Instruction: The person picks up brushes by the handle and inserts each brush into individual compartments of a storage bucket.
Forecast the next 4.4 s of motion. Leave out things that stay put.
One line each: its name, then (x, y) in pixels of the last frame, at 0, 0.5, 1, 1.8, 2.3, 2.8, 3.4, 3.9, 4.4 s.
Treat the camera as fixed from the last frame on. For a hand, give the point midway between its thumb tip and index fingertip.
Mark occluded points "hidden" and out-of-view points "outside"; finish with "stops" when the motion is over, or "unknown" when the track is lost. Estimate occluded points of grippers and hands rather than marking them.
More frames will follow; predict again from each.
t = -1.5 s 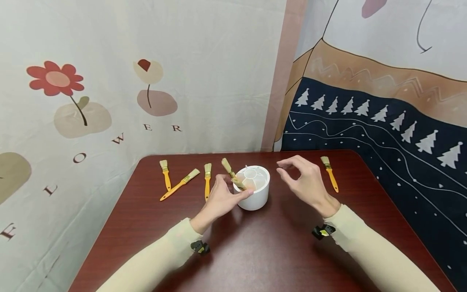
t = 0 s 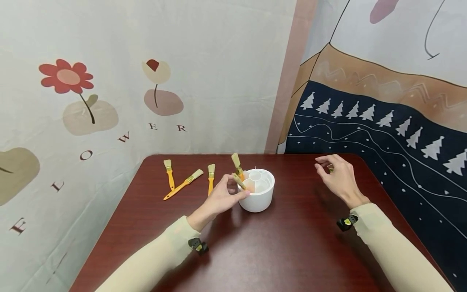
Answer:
right hand: (311, 163) (317, 165) (321, 167) (327, 173) (324, 175) (320, 176) (314, 176) stops

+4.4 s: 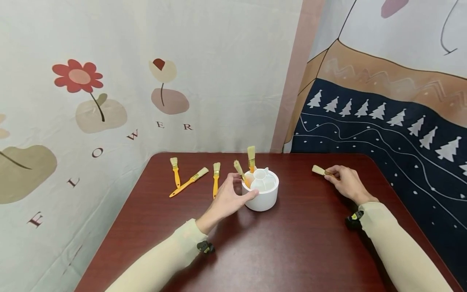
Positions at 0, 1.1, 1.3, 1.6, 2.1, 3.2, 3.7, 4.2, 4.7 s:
yellow-handled brush: (330, 175) (316, 177) (314, 178) (310, 182) (303, 180) (292, 177) (289, 176) (285, 174) (280, 173)
right hand: (320, 175) (306, 176) (304, 177) (299, 180) (294, 178) (284, 175) (281, 175) (279, 174) (274, 174)

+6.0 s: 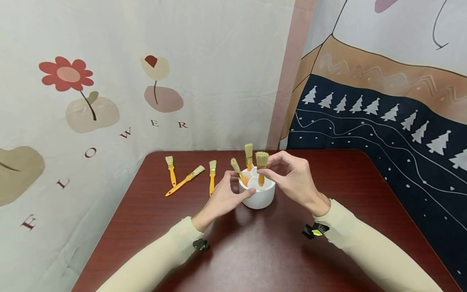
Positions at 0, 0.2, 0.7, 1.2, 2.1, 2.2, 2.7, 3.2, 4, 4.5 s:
yellow-handled brush: (262, 171) (258, 171) (258, 176) (253, 180) (252, 186) (252, 186) (250, 186) (241, 179) stops
right hand: (256, 171) (254, 171) (253, 173) (251, 177) (249, 186) (249, 187) (253, 185) (258, 179) stops

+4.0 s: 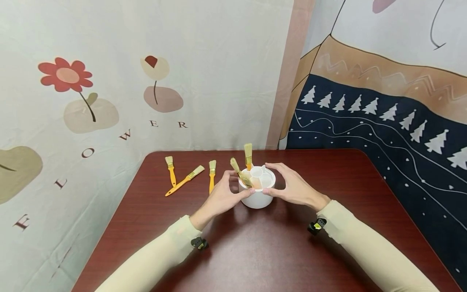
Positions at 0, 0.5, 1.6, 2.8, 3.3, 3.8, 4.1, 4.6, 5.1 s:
yellow-handled brush: (212, 178) (212, 178) (212, 178) (212, 178) (217, 179) (222, 183) stops
left hand: (240, 182) (240, 182) (239, 179) (208, 181) (210, 183) (209, 187) (217, 184) stops

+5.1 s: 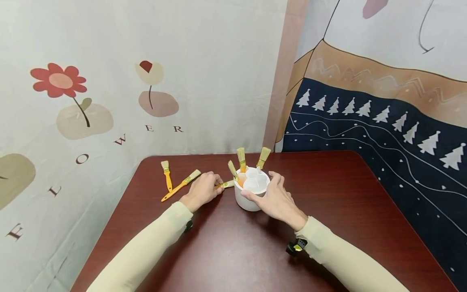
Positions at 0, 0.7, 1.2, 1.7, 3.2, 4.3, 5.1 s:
yellow-handled brush: (220, 187) (220, 187) (220, 185) (217, 183) (208, 165) (221, 161) (235, 164)
left hand: (216, 187) (215, 187) (214, 187) (211, 184) (203, 164) (214, 158) (226, 162)

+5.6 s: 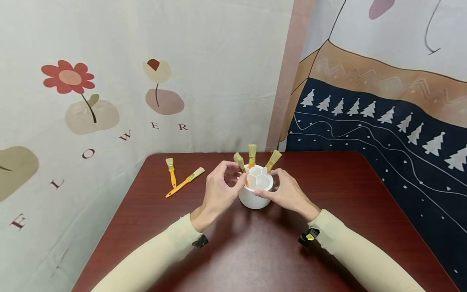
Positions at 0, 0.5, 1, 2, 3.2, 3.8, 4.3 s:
left hand: (237, 172) (236, 179) (236, 184) (230, 182) (210, 177) (193, 176) (185, 180)

